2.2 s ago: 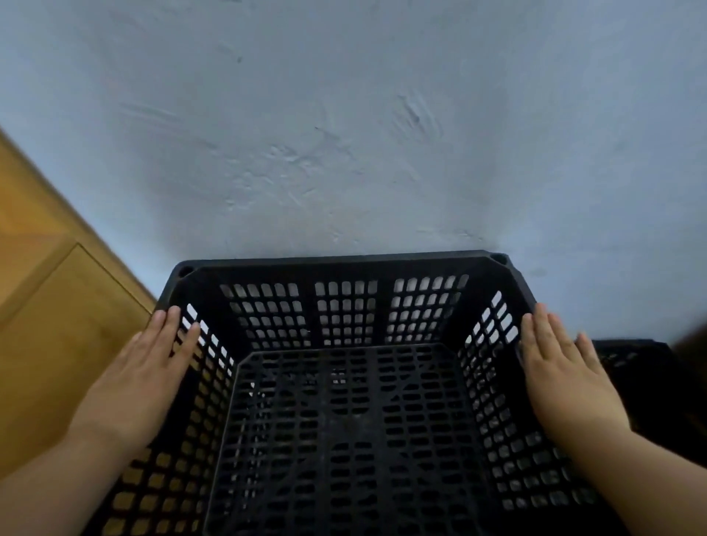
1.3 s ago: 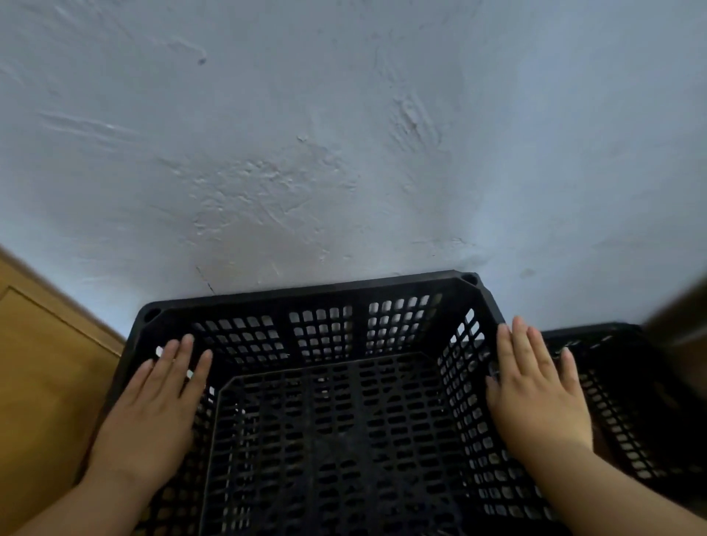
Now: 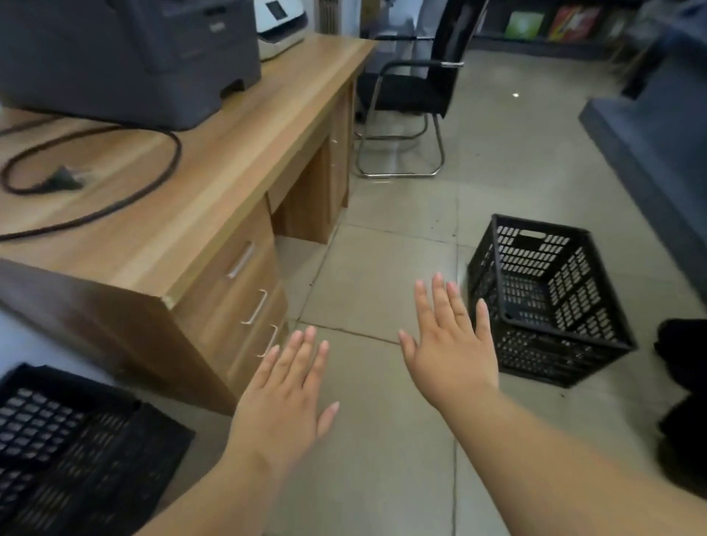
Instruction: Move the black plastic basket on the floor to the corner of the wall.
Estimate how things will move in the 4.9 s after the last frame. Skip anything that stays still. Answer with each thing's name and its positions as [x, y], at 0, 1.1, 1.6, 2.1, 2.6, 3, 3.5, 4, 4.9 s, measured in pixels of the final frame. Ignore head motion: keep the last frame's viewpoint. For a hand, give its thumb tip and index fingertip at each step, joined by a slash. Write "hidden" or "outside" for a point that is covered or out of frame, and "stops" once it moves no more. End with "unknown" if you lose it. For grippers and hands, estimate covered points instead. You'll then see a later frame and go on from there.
black plastic basket: [544, 301] [544, 301] [538, 291] [484, 302] [474, 326] [481, 318] [477, 317] [470, 326] [468, 332]
left hand: [333, 399]/[315, 347] [534, 288]/[533, 267] [527, 308]/[533, 289] [548, 331]/[532, 321] [476, 281]/[471, 261] [451, 265]/[446, 246] [430, 255]/[442, 235] [417, 265]/[431, 241] [383, 272]/[390, 234]
right hand: [403, 320]/[426, 271] [548, 299]/[558, 286] [539, 307]/[548, 294] [546, 315]/[548, 300] [551, 310]/[557, 295] [549, 292]/[557, 280] [569, 290]/[570, 269] [572, 307]/[577, 283] [613, 288]/[605, 250]

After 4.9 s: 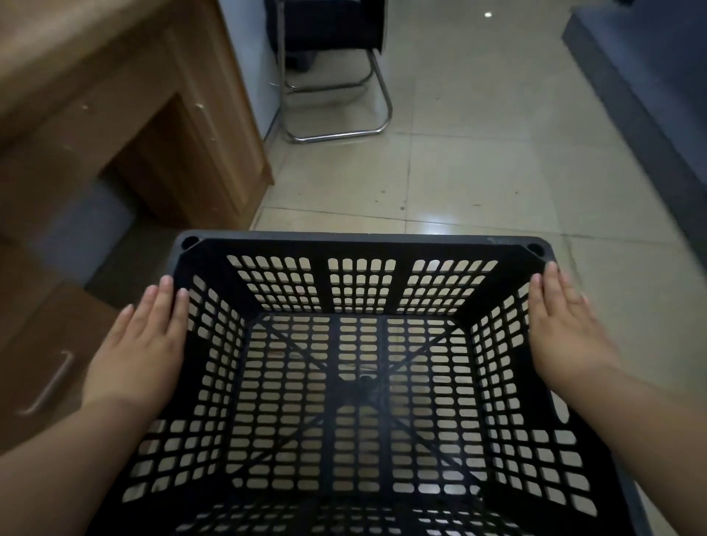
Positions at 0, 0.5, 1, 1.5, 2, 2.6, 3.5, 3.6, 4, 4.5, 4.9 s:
black plastic basket: [359, 387] outside hidden hidden hidden outside outside outside outside outside outside
left hand: [174, 342]/[175, 278] outside unknown
right hand: [555, 331]/[543, 265] [404, 439]/[356, 357] outside unknown

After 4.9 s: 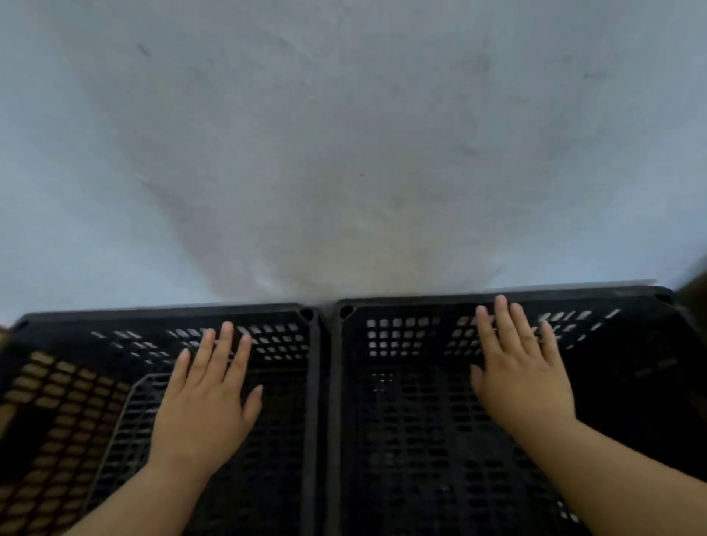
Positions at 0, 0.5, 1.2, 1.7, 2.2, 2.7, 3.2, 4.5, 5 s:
black plastic basket: [166, 431] [166, 431] [166, 431] [200, 418] [197, 419] [187, 427] [177, 438] stops
left hand: [261, 382]/[239, 345] [10, 435]/[1, 390] outside outside outside outside outside outside [2, 456]/outside
right hand: [475, 386]/[486, 318] [269, 411]/[291, 361] [273, 503]/[303, 447] [317, 517]/[307, 440] [334, 527]/[319, 432] [324, 523]/[313, 439] [276, 480]/[304, 424] [238, 468]/[286, 421] [234, 470]/[286, 420]

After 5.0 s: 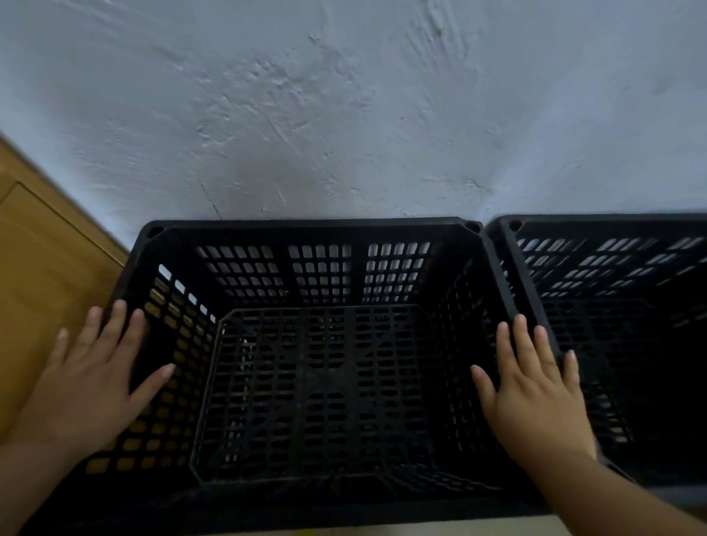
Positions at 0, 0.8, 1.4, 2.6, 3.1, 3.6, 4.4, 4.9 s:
black plastic basket: [624, 343] [624, 343] outside outside outside hidden hidden outside
left hand: [161, 365]/[128, 319] [544, 279]/[482, 230] [537, 303]/[530, 243] [619, 342]/[657, 239] outside unknown
right hand: [480, 358]/[508, 316] outside outside outside unknown

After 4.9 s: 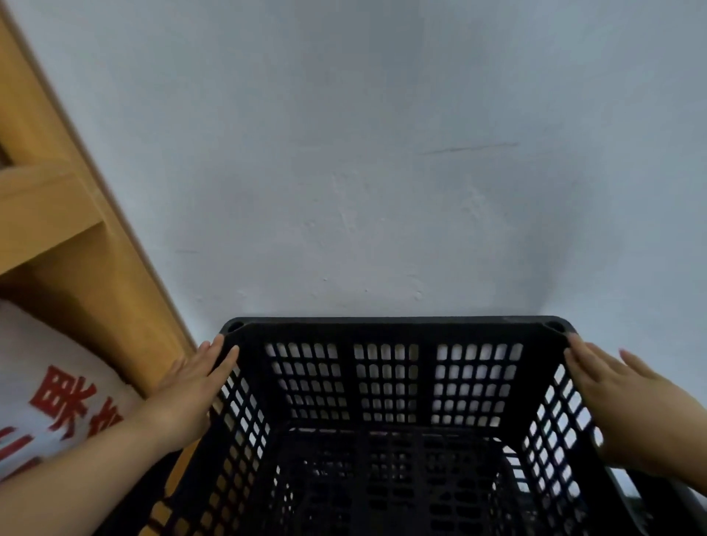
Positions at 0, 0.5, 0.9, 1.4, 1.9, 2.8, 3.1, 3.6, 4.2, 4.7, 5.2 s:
black plastic basket: [387, 442] [381, 455] [381, 472] [387, 497] outside [383, 535] [384, 527] [387, 520] [257, 379] stops
left hand: [204, 407]/[230, 334] [211, 418]/[237, 349] [214, 422]/[243, 356] [207, 447]/[229, 376] [198, 449]/[223, 385] [195, 465]/[217, 391] [199, 462]/[217, 391] [207, 465]/[218, 391] [411, 372]/[389, 318] [676, 399]/[636, 336] outside/[596, 512]
right hand: [633, 515]/[612, 408] [604, 516]/[580, 407] [573, 442]/[557, 366] [583, 461]/[571, 393] [614, 493]/[586, 416] [613, 501]/[585, 419] [597, 496]/[584, 417] [590, 499]/[584, 416] [679, 409]/outside outside outside

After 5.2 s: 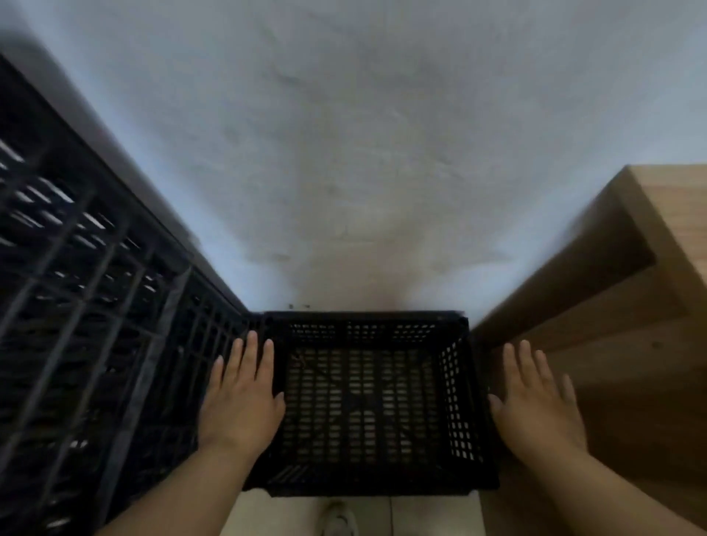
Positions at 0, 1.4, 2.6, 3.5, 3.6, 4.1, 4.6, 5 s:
black plastic basket: [370, 403] [368, 416] outside hidden hidden hidden hidden hidden
left hand: [287, 377]/[265, 327] [256, 395]/[267, 352] outside unknown
right hand: [489, 380]/[509, 336] [492, 422]/[489, 375] outside unknown

